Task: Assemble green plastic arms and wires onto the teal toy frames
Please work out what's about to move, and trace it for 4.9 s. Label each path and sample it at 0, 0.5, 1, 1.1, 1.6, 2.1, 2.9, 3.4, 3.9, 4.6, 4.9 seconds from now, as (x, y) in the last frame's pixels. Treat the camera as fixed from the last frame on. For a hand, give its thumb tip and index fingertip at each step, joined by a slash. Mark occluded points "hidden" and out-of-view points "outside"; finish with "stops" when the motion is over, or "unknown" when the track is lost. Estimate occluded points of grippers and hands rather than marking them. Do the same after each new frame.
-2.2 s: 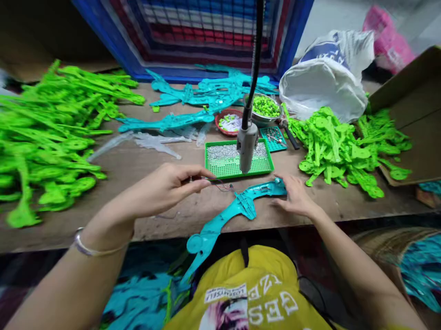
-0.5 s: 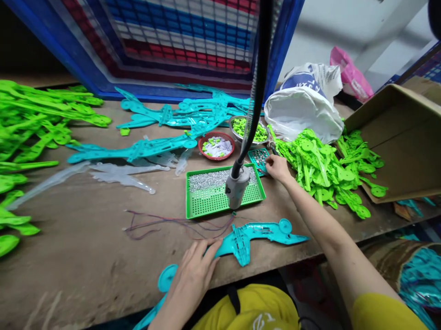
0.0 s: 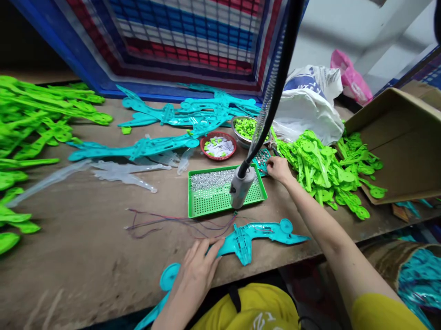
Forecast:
thin red and blue wire harness: (181, 223) (181, 223) (181, 223) (181, 223) (181, 223) (181, 223) (181, 223) (181, 223) (181, 223) (205, 232) (211, 238)
small silver button battery: (268, 164) (267, 188) (268, 223) (268, 223) (272, 224) stops
small silver button battery: hidden hidden hidden hidden hidden hidden (265, 162) (269, 223) (266, 225) hidden hidden
left hand: (217, 254)/(225, 240) (220, 256)/(228, 241) (223, 259)/(229, 240) (223, 259)/(230, 240) (226, 261)/(233, 241) (226, 259)/(232, 240) (224, 258)/(231, 240) (224, 257)/(231, 239) (225, 257)/(230, 240) (200, 233)/(202, 225) (198, 238)/(201, 241)
right hand: (269, 165)/(266, 164) (269, 188)/(267, 188) (271, 223)/(268, 225) (271, 225)/(268, 227) (274, 224)/(272, 227) (273, 226)/(269, 225) (268, 164)/(264, 163) (272, 225)/(267, 225) (268, 229)/(263, 226) (239, 221)/(235, 222) (251, 222)/(242, 225)

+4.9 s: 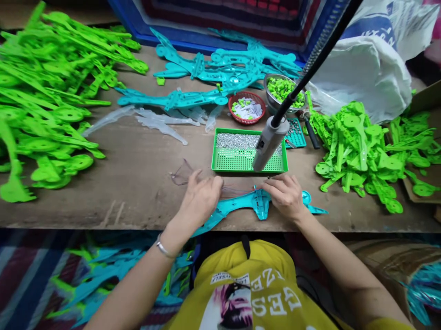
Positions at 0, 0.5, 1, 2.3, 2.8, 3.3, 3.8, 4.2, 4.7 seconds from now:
teal bow-shaped toy frame: (255, 202) (260, 197) (271, 196) (244, 202) (256, 202) stops
thin red and blue wire harness: (231, 191) (295, 219) (291, 215) (278, 216) (275, 220) (271, 230) (232, 203) (248, 182) (292, 187)
left hand: (219, 188)/(221, 192) (270, 225)/(277, 219) (281, 193)/(282, 196) (281, 195)/(283, 196) (222, 246)/(233, 239) (238, 260)/(242, 262) (208, 219)/(196, 220) (208, 200)/(202, 203) (231, 212)/(233, 211)
right hand: (268, 187)/(259, 187) (295, 199)/(289, 203) (297, 199)/(295, 199) (285, 192)/(287, 190) (299, 209)/(299, 208) (265, 282)/(250, 263) (263, 240)/(249, 233) (288, 215)/(279, 211) (363, 209)/(352, 205)

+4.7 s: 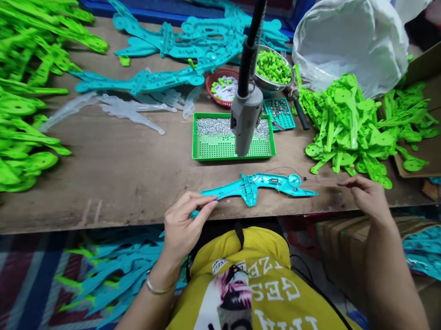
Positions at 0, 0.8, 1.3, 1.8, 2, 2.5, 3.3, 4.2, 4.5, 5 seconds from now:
thin red and blue wire harness: (276, 171) (255, 185) (263, 184) (260, 186) (258, 185) (259, 187) (259, 189) (259, 186) stops
left hand: (213, 202)/(216, 201) (248, 193)/(247, 187) (236, 206)/(236, 209) (243, 207)/(242, 203) (239, 201)/(239, 198) (249, 197)/(245, 193) (237, 209)/(240, 204) (252, 189)/(251, 197) (244, 190)/(247, 196) (245, 191)/(244, 191)
right hand: (353, 189)/(342, 186) (265, 187)/(259, 185) (270, 183)/(271, 187) (265, 184)/(265, 186) (264, 183)/(263, 185) (264, 185)/(263, 186) (263, 189)/(263, 192) (261, 186)/(260, 188) stops

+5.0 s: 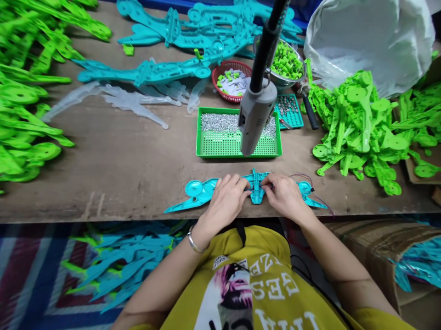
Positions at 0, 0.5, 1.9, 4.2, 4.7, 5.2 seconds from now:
thin red and blue wire harness: (260, 184) (250, 185) (246, 190) (231, 179) (224, 181) (175, 202)
left hand: (249, 191)/(247, 191) (237, 184)/(238, 187) (232, 195)/(234, 197) (175, 184)/(168, 189) (164, 193)/(160, 197) (169, 205)/(172, 204)
right hand: (266, 186)/(261, 186) (265, 187)/(259, 185) (264, 185)/(258, 174) (282, 177)/(279, 176) (285, 178)/(283, 179) (197, 208)/(175, 202)

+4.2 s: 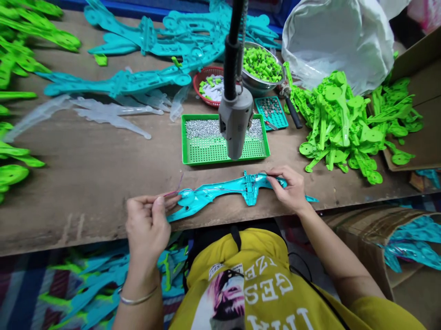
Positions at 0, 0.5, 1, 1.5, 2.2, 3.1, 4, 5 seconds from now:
teal bow-shaped toy frame: (245, 187) (251, 182) (237, 191) (237, 191) (239, 191) (243, 188) (245, 185) (254, 181)
thin red and blue wire harness: (220, 184) (214, 187) (162, 214) (160, 220) (232, 186) (200, 185) (194, 194) (194, 191)
green plastic arm with round hub: hidden hidden hidden hidden outside (138, 194) (139, 195) (162, 188)
left hand: (162, 195)/(155, 201) (151, 206)/(148, 210) (156, 218)/(160, 217) (184, 214)/(190, 207) outside (182, 192)/(151, 178) (187, 200)/(190, 188) (171, 198)/(170, 190)
right hand: (272, 177)/(268, 177) (275, 178)/(273, 179) (186, 218)/(162, 214) (160, 220)/(143, 226) (204, 190)/(196, 191) (207, 185)/(201, 186) (201, 194)/(196, 193) (272, 174)/(268, 172)

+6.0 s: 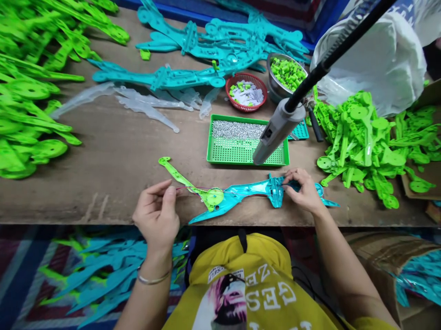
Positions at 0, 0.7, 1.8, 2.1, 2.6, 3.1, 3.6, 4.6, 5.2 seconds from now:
thin red and blue wire harness: (207, 191) (212, 184) (193, 199) (197, 194) (200, 192) (203, 193) (210, 189) (212, 190) (209, 192)
green plastic arm with round hub: (190, 185) (190, 185) (180, 190) (183, 188) (186, 189) (185, 189) (181, 187) (184, 188) (181, 185)
left hand: (174, 187)/(169, 182) (176, 180)/(168, 174) (190, 205)/(192, 196) (186, 202)/(191, 194) (188, 200)/(193, 192) (195, 202)/(200, 200) (197, 197)/(200, 197) (207, 199)/(210, 199) (203, 195)/(205, 196)
right hand: (284, 185)/(284, 185) (284, 190)/(282, 190) (199, 205)/(189, 201) (207, 205)/(196, 192) (209, 188)/(204, 187) (216, 187)/(206, 189) (219, 194)/(222, 195) (216, 187)/(213, 191) (216, 192)/(216, 195)

